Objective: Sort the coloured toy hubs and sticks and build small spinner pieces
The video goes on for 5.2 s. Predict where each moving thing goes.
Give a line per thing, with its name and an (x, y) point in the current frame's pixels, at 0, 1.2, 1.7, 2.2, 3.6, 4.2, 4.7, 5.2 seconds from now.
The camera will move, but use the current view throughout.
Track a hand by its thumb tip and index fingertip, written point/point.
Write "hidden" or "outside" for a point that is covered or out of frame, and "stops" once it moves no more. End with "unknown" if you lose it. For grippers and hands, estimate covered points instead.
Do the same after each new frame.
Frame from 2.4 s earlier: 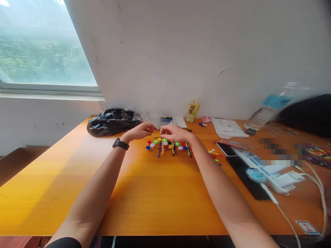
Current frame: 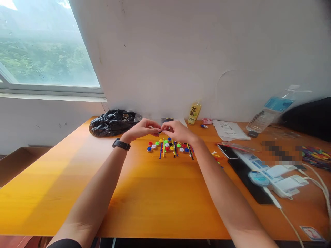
black toy hub: (160, 130) (161, 128) (159, 125) (158, 122) (205, 146) (205, 146) (205, 146) (188, 145)
black toy stick: hidden (161, 129) (160, 126) (160, 122) (203, 143) (203, 146) (203, 145) (187, 144)
left hand: (163, 131)/(163, 131) (162, 128)/(164, 127) (160, 124)/(160, 122) (158, 121)/(157, 121) (159, 142)/(159, 140) (159, 143)/(159, 139) (157, 144)/(159, 138) (152, 142)/(152, 141)
right hand: (163, 131)/(162, 134) (168, 126)/(164, 125) (168, 116)/(162, 108) (164, 119)/(167, 126) (201, 148)/(205, 145) (203, 150)/(204, 146) (203, 149)/(203, 146) (187, 134)/(187, 132)

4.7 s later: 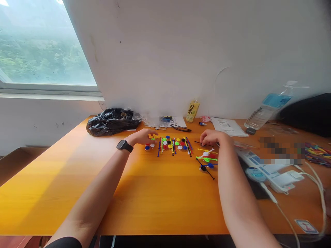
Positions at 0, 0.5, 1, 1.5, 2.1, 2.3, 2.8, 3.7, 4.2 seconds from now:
black toy hub: (203, 143) (187, 143) (171, 142) (154, 142) stops
black toy stick: (201, 143) (186, 142) (170, 142) (154, 141) stops
clear plastic bag: hidden hidden (149, 122) (149, 122) (149, 123) (151, 123) (164, 140) (160, 181) (161, 173)
left hand: (155, 142)/(157, 136) (150, 141)/(150, 139) (146, 137)/(147, 137) (141, 130)/(142, 125) (140, 129)/(141, 121) (142, 125)/(142, 116) (158, 131)/(153, 126) (151, 172)/(145, 153) (148, 165)/(146, 152)
right hand: (201, 147)/(201, 143) (185, 132)/(185, 130) (152, 138)/(153, 138) (157, 133)/(158, 135) (159, 132)/(160, 134) (160, 129)/(161, 132) (171, 127)/(170, 122) (177, 175)/(179, 164) (179, 164)/(180, 152)

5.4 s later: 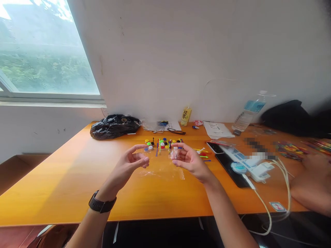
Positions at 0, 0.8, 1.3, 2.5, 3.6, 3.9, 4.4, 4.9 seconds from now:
clear plastic bag: (161, 164) (163, 171) (159, 163) (144, 165) (140, 164) (143, 163) (155, 173) (160, 169)
left hand: (150, 157)/(148, 147) (156, 155)/(153, 146) (145, 154)/(143, 137) (138, 148)/(141, 146) (136, 148)/(141, 145) (130, 145)/(133, 138) (155, 204)/(162, 158) (153, 182)/(158, 155)
right hand: (173, 161)/(173, 147) (163, 166)/(162, 155) (168, 156)/(167, 162) (160, 179)/(142, 172) (160, 183)/(143, 169) (167, 176)/(146, 169) (169, 189)/(156, 195) (199, 159)/(199, 158)

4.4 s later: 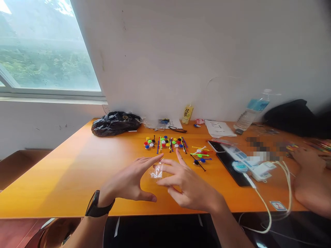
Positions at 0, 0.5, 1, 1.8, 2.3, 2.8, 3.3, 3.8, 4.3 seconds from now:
clear plastic bag: (156, 170) (160, 166) (162, 165) (163, 166) (163, 165) (161, 161) (162, 163) (164, 166) (164, 168)
black toy spinner: (197, 163) (197, 163) (195, 166) (177, 165) (169, 167) (155, 161) (157, 163) hidden hidden
blue toy spinner: (203, 161) (203, 161) (203, 161) (203, 161) (203, 161) (203, 161) (194, 159) (183, 158) (167, 168)
left hand: (156, 201)/(163, 155) (154, 179)/(159, 152) (156, 175)/(160, 150) (153, 171)/(161, 150) (156, 171)/(161, 150) (154, 169)/(159, 148) (154, 171)/(161, 150) (155, 173)/(162, 152) (155, 173)/(163, 152)
right hand: (170, 186)/(157, 192) (201, 157)/(200, 156) (202, 169)/(205, 171) (183, 161)/(177, 164) (176, 165)/(170, 166) (207, 153)/(203, 153) (200, 157)/(202, 159) (190, 155)/(191, 148) (173, 165)/(167, 163)

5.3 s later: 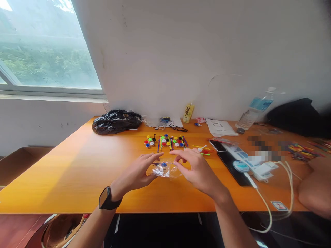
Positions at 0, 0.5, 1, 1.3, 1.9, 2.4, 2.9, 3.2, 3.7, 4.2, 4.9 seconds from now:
clear plastic bag: (165, 169) (164, 168) (163, 183) (162, 184) (160, 166) (158, 162) (172, 167) (175, 168) (172, 164) (169, 163) (170, 171)
black toy spinner: hidden hidden hidden hidden (152, 169) (152, 167) (167, 169) (169, 172) (166, 169) (163, 167) (167, 171)
blue toy spinner: (163, 165) (153, 166) (150, 176) (155, 177) (153, 171) (152, 167) (171, 172) (172, 175) (168, 174) (164, 172) (166, 173)
green toy spinner: (203, 154) (203, 154) (199, 153) (199, 152) (178, 156) (150, 172) (175, 178) (179, 179) (176, 176) (170, 174) (174, 176)
red toy spinner: (204, 152) (204, 152) (204, 152) (204, 152) (204, 152) (204, 152) (204, 152) (204, 154) (204, 156) (203, 156) (194, 164)
left hand: (157, 173)/(165, 154) (157, 173)/(161, 153) (158, 200)/(166, 166) (159, 198)/(168, 166) (165, 177)/(164, 156) (165, 170)/(162, 146) (177, 187)/(166, 147) (181, 185)/(178, 167) (178, 180)/(174, 167) (174, 177)/(170, 163) (172, 178)/(174, 172)
right hand: (177, 162)/(169, 155) (197, 148)/(194, 148) (197, 154)/(198, 155) (199, 147)/(197, 141) (184, 156)/(182, 156) (170, 172)/(165, 162) (178, 164)/(177, 167) (194, 150)/(189, 147) (208, 157)/(203, 157) (207, 154)/(201, 152) (197, 161)/(194, 163)

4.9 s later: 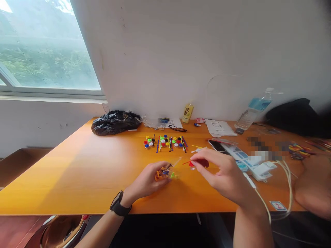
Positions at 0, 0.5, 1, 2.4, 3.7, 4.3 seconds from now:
clear plastic bag: (169, 171) (168, 171) (169, 161) (171, 169) (168, 163) (169, 163)
black toy spinner: (165, 171) (165, 169) (162, 165) (166, 170) (161, 164) (162, 165)
green toy spinner: (172, 176) (170, 173) (170, 170) (171, 173) (169, 168) (169, 169)
red toy spinner: (192, 164) (172, 173) stops
white toy spinner: (199, 150) (199, 150) (199, 150) (186, 162) (174, 163) (175, 165)
left hand: (171, 178)/(173, 172) (172, 176)/(174, 171) (171, 172)/(170, 164) (170, 176)/(171, 174) (172, 172)/(170, 167) (172, 173)/(171, 168)
right hand: (195, 161)/(192, 163) (195, 154)/(191, 154) (207, 152)/(202, 146) (193, 159)/(191, 161) (201, 155)/(194, 152) (196, 155)/(193, 150)

